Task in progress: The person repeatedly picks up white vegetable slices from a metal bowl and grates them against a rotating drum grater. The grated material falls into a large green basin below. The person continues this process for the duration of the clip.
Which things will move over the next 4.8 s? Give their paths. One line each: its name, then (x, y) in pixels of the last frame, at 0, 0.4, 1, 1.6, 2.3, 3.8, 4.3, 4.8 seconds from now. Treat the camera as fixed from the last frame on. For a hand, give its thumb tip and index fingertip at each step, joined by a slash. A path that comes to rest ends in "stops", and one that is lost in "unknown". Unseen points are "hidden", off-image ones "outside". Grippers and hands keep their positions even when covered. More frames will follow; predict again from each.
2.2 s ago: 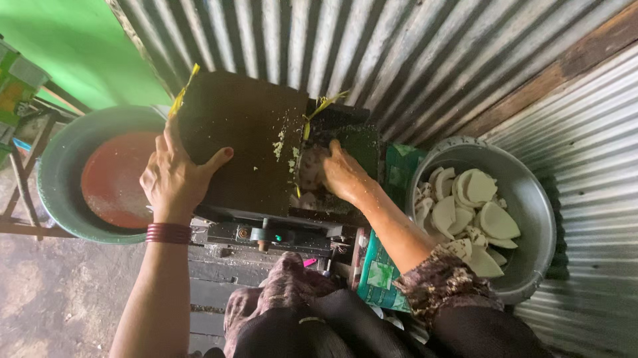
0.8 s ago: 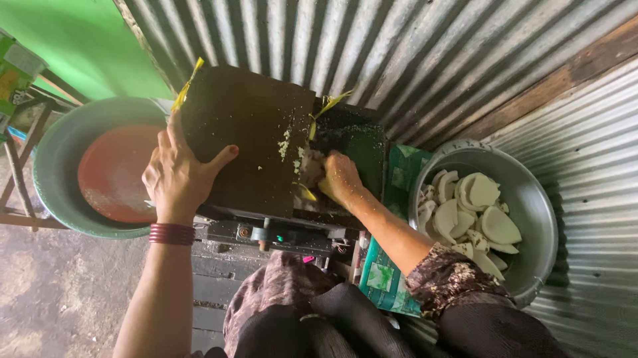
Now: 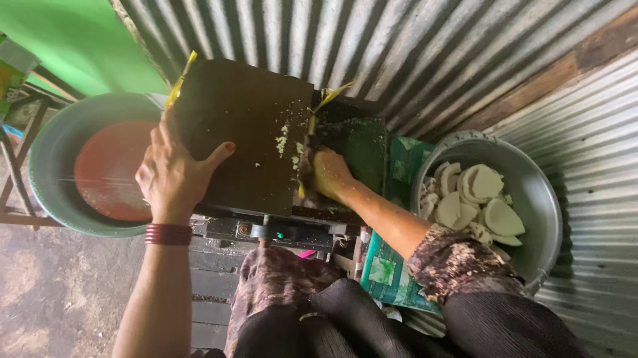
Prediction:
white vegetable slices: (449, 209) (449, 209) (440, 202) (333, 172) (316, 153) (308, 180) (311, 177) (307, 163)
right hand: (311, 175)/(314, 168) (325, 158)/(326, 149) (449, 206)/(455, 185) (331, 150)/(321, 142) (336, 167)/(334, 162) (343, 200)/(337, 193) (328, 200)/(320, 184) (329, 174)/(329, 165)

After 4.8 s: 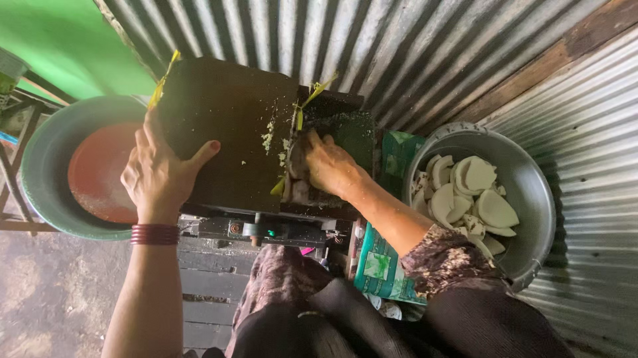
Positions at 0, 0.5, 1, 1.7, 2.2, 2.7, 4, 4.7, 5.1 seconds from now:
white vegetable slices: (300, 159) (327, 177) (297, 178) (300, 176) (322, 180) (300, 176) (307, 165) (301, 168) (299, 168)
right hand: (322, 168)/(322, 160) (346, 191)/(332, 171) (317, 198)/(313, 178) (318, 194)/(314, 171) (332, 202)/(322, 169) (320, 196)/(317, 173) (322, 182)/(322, 168) (315, 181)/(316, 173) (307, 185)/(311, 176)

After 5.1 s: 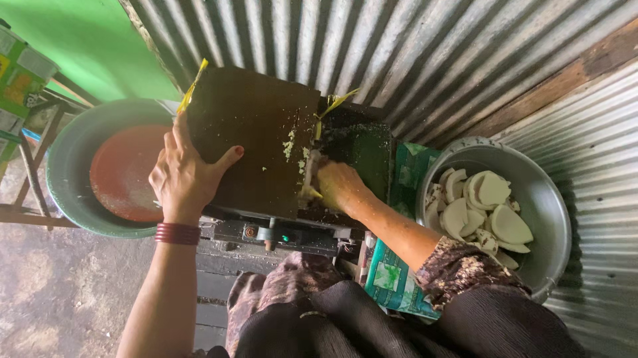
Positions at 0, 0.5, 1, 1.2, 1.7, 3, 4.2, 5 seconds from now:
right hand: (320, 191)/(324, 183) (334, 178)/(335, 174) (349, 185)/(338, 166) (346, 182)/(337, 167) (335, 190)/(332, 178) (331, 179)/(327, 169) (333, 186)/(332, 184) (322, 190)/(328, 188)

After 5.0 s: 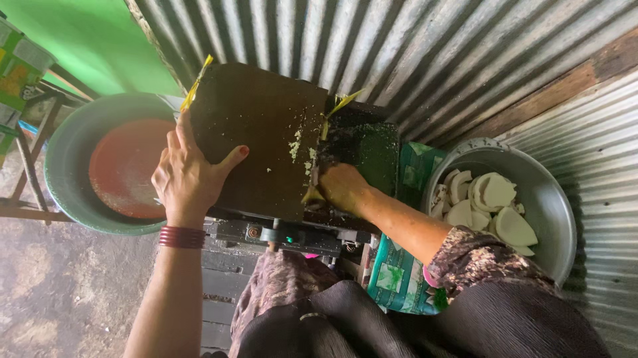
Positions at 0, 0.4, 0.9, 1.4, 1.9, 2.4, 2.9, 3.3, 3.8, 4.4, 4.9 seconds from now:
stack of white vegetable slices: (494, 192) (494, 192) (492, 195) (431, 185) (325, 188) (323, 182) (322, 181) (328, 185) (321, 184) (321, 179) (320, 177)
right hand: (321, 191)/(327, 190) (326, 171)/(331, 165) (484, 181)/(485, 173) (471, 199)/(460, 168) (332, 207)/(328, 164) (321, 202)/(320, 162) (326, 196)/(322, 163) (329, 201)/(329, 161) (320, 199)/(319, 164) (324, 193)/(324, 154) (317, 188)/(324, 152)

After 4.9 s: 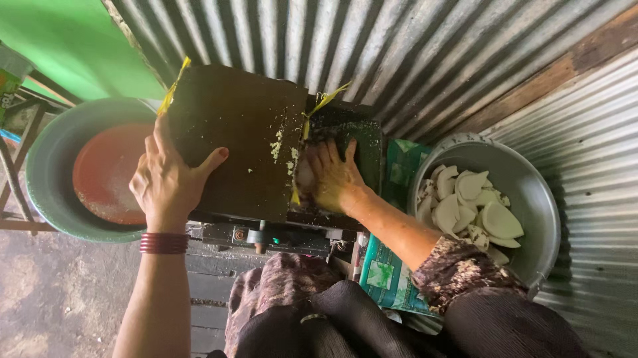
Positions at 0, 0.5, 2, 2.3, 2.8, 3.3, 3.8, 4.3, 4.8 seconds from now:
right hand: (305, 186)/(311, 149) (329, 179)/(322, 158) (320, 179)/(321, 170) (308, 181)/(314, 170) (327, 180)/(329, 168) (322, 185)/(321, 167) (312, 184)/(314, 169) (326, 185)/(325, 180) (321, 191)/(321, 180)

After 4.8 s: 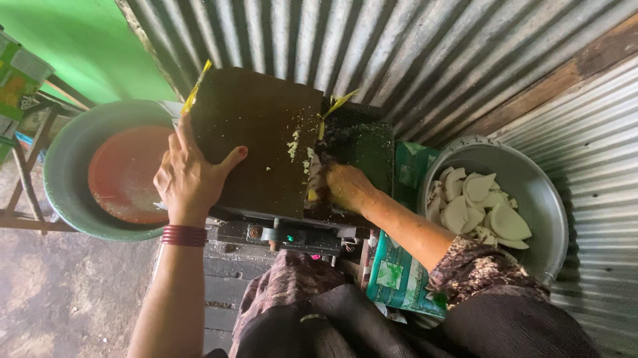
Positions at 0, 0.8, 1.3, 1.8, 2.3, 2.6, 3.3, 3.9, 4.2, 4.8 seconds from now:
white vegetable slices: hidden hidden (460, 189) (456, 174) (325, 174) (323, 173) (330, 163) (322, 170) (320, 168) (322, 184)
right hand: (328, 192)/(329, 181) (320, 190)/(326, 185) (445, 174)/(452, 165) (476, 185)/(474, 157) (346, 188)/(344, 176) (339, 178)/(330, 156) (350, 176)/(346, 163) (343, 168)/(339, 157) (341, 166)/(340, 161) (351, 194)/(348, 184)

